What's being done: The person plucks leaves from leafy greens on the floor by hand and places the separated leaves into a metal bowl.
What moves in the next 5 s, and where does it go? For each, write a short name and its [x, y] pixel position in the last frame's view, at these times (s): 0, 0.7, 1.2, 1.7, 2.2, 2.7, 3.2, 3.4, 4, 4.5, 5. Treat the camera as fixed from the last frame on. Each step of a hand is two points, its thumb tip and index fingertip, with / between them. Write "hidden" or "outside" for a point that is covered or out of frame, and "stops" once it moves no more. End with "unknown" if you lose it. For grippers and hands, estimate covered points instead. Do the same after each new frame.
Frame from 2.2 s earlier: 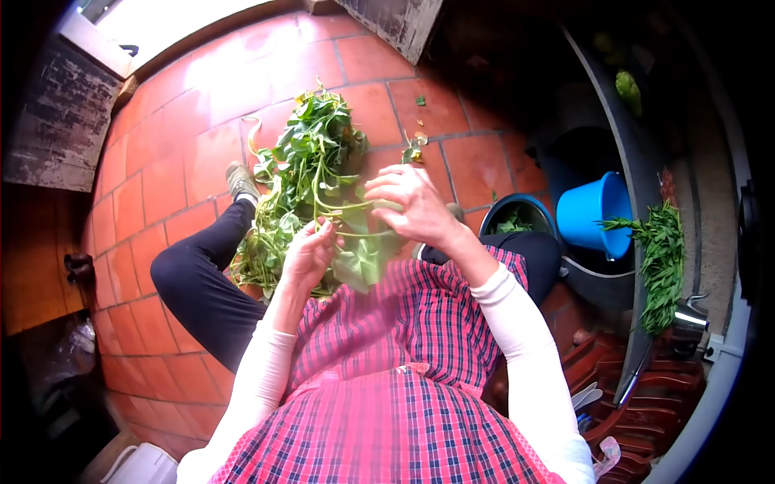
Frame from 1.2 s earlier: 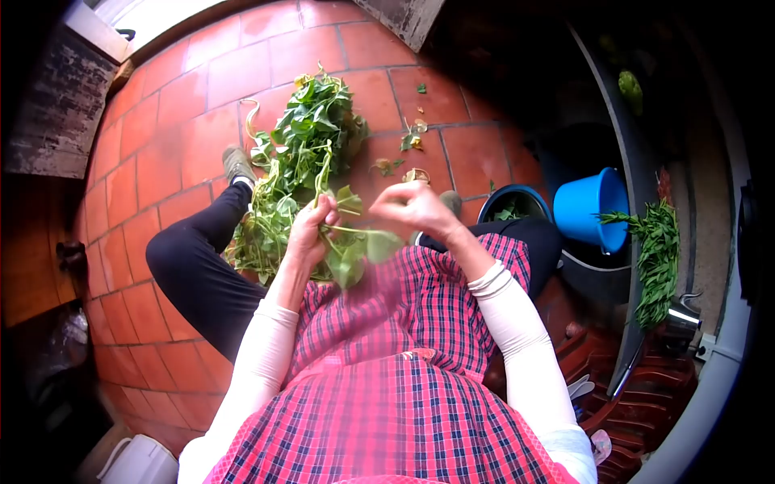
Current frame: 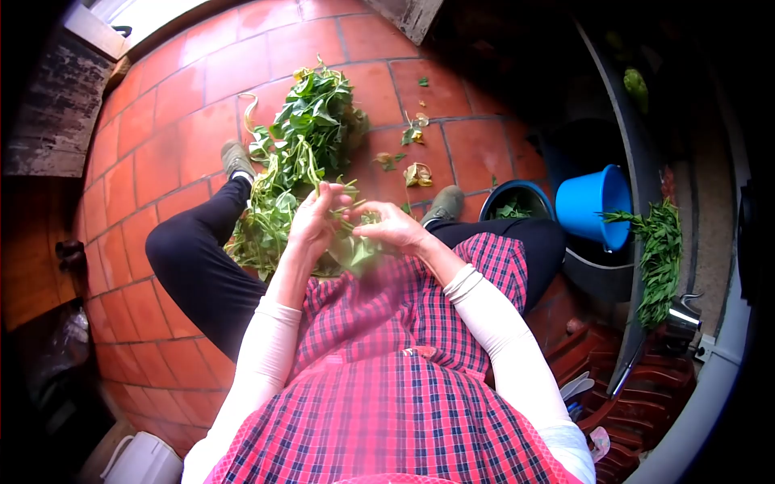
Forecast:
round metal bowl: [517, 208] [517, 208] [517, 208] [517, 208] [517, 208] [517, 208] [524, 224] [512, 215] [516, 190] stops
leafy green vine: [335, 218] [331, 217] [329, 199] [304, 227] [297, 230] [321, 221] hidden hidden hidden hidden hidden
leafy green vine with yellow leaves: hidden hidden hidden hidden hidden hidden hidden [332, 115] [318, 96] [323, 141] [331, 160]
handful of plucked leaves: hidden [405, 218] [497, 212] [573, 209] [525, 221] [520, 222] hidden hidden hidden hidden hidden
left hand: [322, 183]/[338, 188] [302, 193]/[316, 197] [303, 183]/[316, 187] [297, 235]/[292, 233] [288, 246]/[273, 236] [321, 234]/[314, 225] [329, 182]/[323, 181] [342, 145]/[341, 141] [288, 92]/[295, 84] [314, 162]/[313, 143] [337, 144]/[338, 154]
right hand: [354, 229]/[350, 220] [391, 198]/[391, 202] [344, 236]/[345, 231] [575, 198]/[575, 194] [492, 237]/[518, 216] [519, 232]/[529, 218] [482, 229]/[491, 226] [468, 222]/[475, 217] [523, 192]/[524, 180] [342, 134]/[341, 132] [345, 158]/[347, 158]

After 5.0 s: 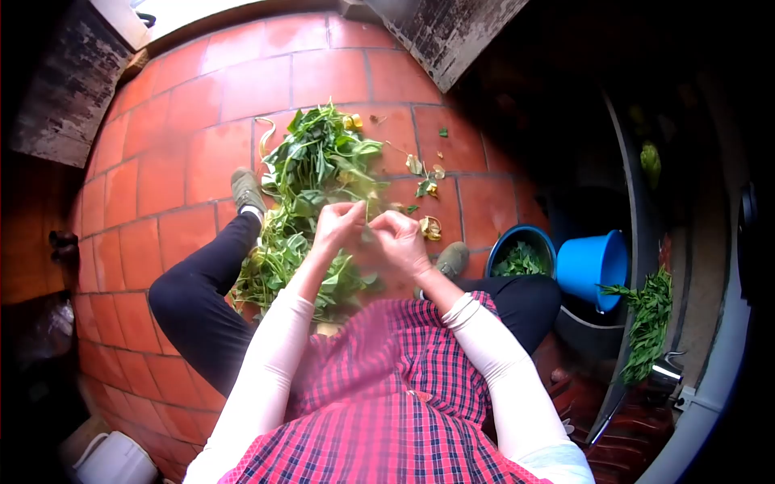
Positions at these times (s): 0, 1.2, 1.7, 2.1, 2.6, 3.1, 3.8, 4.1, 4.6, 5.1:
leafy green vine with yellow leaves: [357, 224] [304, 241] [300, 273] [309, 284] [294, 297] [323, 302] [320, 297] [319, 302] [321, 289] [316, 288]
left hand: [364, 207]/[362, 214] [204, 193]/[222, 184] [265, 232]/[262, 223] [264, 273]/[265, 260] [226, 269]/[234, 251] [281, 287]/[283, 292] [301, 286]/[304, 284] [297, 277]/[300, 274] [284, 277]/[294, 280] [282, 286]/[287, 288]
right hand: [374, 227]/[375, 226] [356, 203]/[362, 195] [337, 287]/[323, 275] [371, 242]/[359, 232] [374, 212]/[370, 168] [330, 290]/[330, 282] [353, 288]/[350, 279] [339, 315]/[336, 311] [389, 259]/[383, 257] [405, 225]/[399, 225]

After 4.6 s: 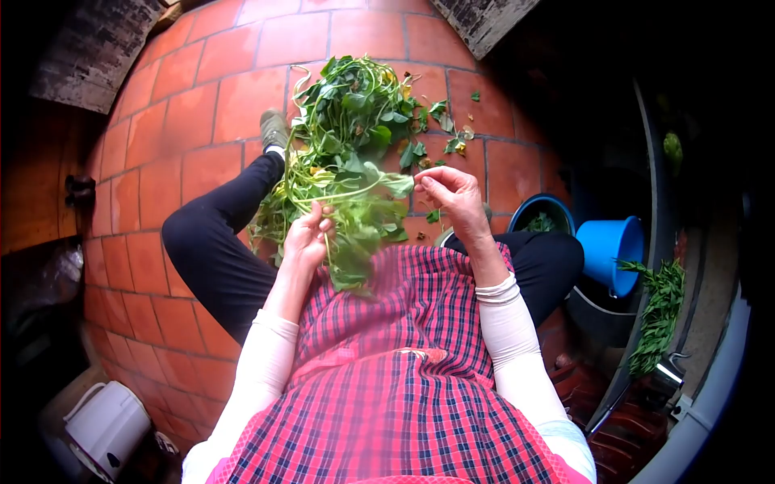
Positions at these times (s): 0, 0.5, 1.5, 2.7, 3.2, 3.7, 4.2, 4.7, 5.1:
leafy green vine with yellow leaves: [348, 215] [341, 219] [336, 182] hidden hidden hidden hidden hidden hidden
leafy green vine: hidden hidden [400, 105] [380, 227] [357, 222] [354, 227] [355, 225] [347, 217] [340, 207]
left hand: [312, 199]/[321, 205] [306, 214]/[311, 217] [369, 203]/[368, 198] [359, 201]/[364, 200] [342, 191]/[353, 193] [338, 191]/[349, 193] [334, 191]/[345, 195] [313, 200]/[316, 211] [332, 223]/[313, 208]
right hand: [424, 180]/[418, 179] [438, 158]/[433, 158] [398, 107]/[407, 111] [421, 169]/[418, 158] [391, 236]/[376, 226] [369, 227]/[367, 222] [382, 207]/[376, 228] [401, 208]/[405, 212] [404, 112]/[406, 116]

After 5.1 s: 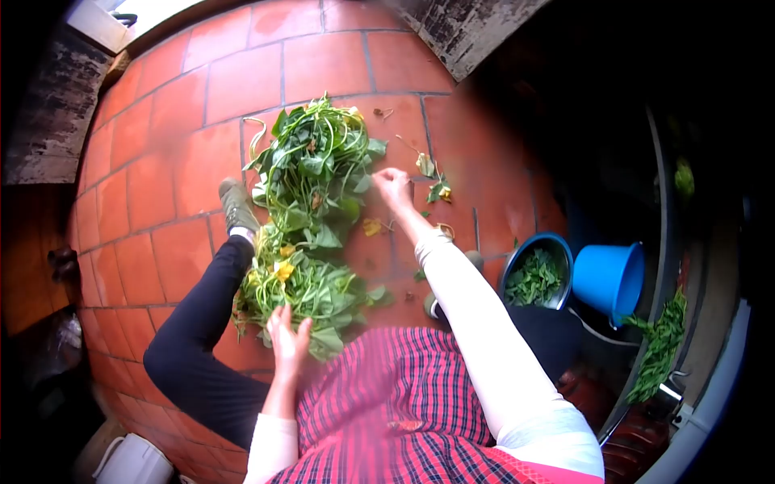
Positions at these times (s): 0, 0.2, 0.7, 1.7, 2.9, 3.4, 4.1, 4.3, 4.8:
leafy green vine: hidden [356, 146] [350, 193] [348, 351] [320, 341] [309, 335] [301, 321] [283, 322] [284, 311]
handful of plucked leaves: hidden hidden hidden hidden [433, 377] [370, 350] [391, 349] [412, 336] [457, 305]
left hand: [309, 322]/[286, 306] [324, 316]/[312, 299] [341, 306]/[328, 279] [310, 362]/[315, 327] [287, 327]/[291, 333] [284, 321]/[292, 317] [278, 314]/[283, 308] [268, 316]/[276, 309] [277, 312]/[280, 306]
right hand: [373, 176]/[376, 179] [365, 139]/[377, 133] [356, 168]/[374, 172] [394, 374]/[380, 371] [404, 361]/[394, 347] [334, 381]/[337, 365] [378, 327]/[375, 327] [327, 377]/[333, 367] [326, 365]/[331, 364]

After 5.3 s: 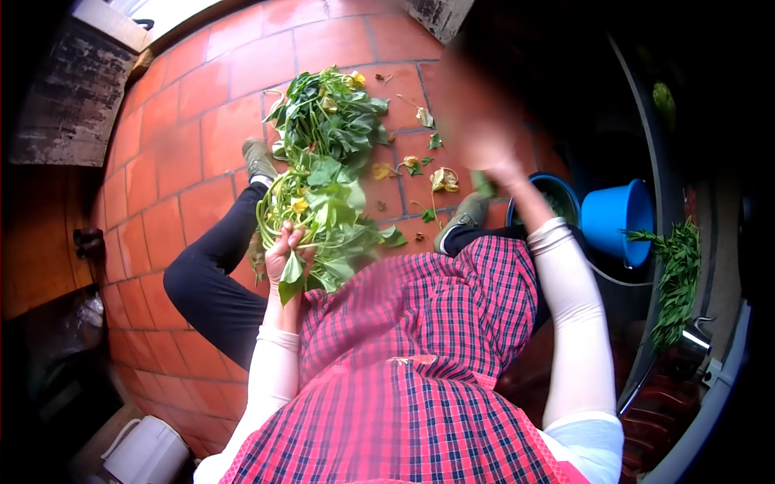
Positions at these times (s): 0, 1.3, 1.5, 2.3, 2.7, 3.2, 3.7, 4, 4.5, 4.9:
leafy green vine: [300, 224] [316, 234] hidden hidden hidden hidden hidden hidden hidden hidden
leafy green vine: hidden [304, 110] [308, 119] [343, 200] [332, 218] [338, 236] [338, 240] [329, 243] [292, 239] [300, 245]
handful of plucked leaves: hidden hidden hidden hidden hidden hidden hidden [406, 270] [497, 164] [450, 214]
left hand: [284, 227]/[287, 227] [300, 143]/[289, 138] [304, 139]/[302, 144] [299, 188]/[306, 179] [302, 199]/[309, 192] [307, 217]/[329, 212] [299, 221]/[306, 222] [291, 218]/[301, 221] [280, 236]/[295, 245] [445, 210]/[451, 214]
right hand: [471, 151]/[472, 147] [490, 161]/[482, 137] [505, 158]/[499, 136] [436, 193]/[430, 189] [392, 211]/[380, 203] [377, 227]/[375, 227] [387, 240]/[381, 227] [377, 255]/[379, 250] [492, 140]/[489, 145] [458, 217]/[456, 216]

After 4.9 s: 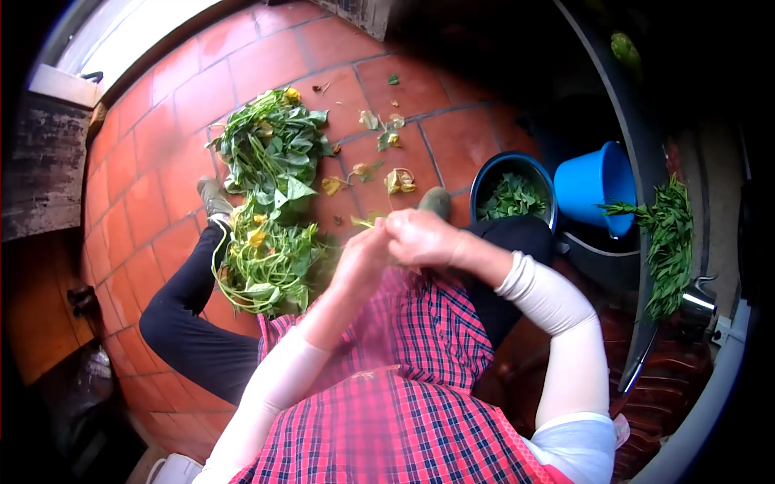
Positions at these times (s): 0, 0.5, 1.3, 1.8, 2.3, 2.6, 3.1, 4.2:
leafy green vine: hidden hidden [271, 134] [302, 235] [300, 244] [306, 240] [266, 239] [258, 238]
handful of plucked leaves: [385, 230] [520, 196] hidden hidden hidden hidden hidden hidden
left hand: [377, 229]/[388, 229] [341, 262]/[344, 265] [245, 123]/[247, 127] [281, 232]/[273, 232] [288, 237]/[285, 230] [284, 217]/[295, 218] [268, 233]/[271, 231] [238, 239]/[240, 248]
right hand: [394, 232]/[394, 230] [504, 162]/[505, 165] [468, 160]/[465, 149] [339, 203]/[334, 204] [321, 239]/[323, 235] [348, 194]/[355, 196] [293, 259]/[295, 256] [316, 228]/[300, 212]

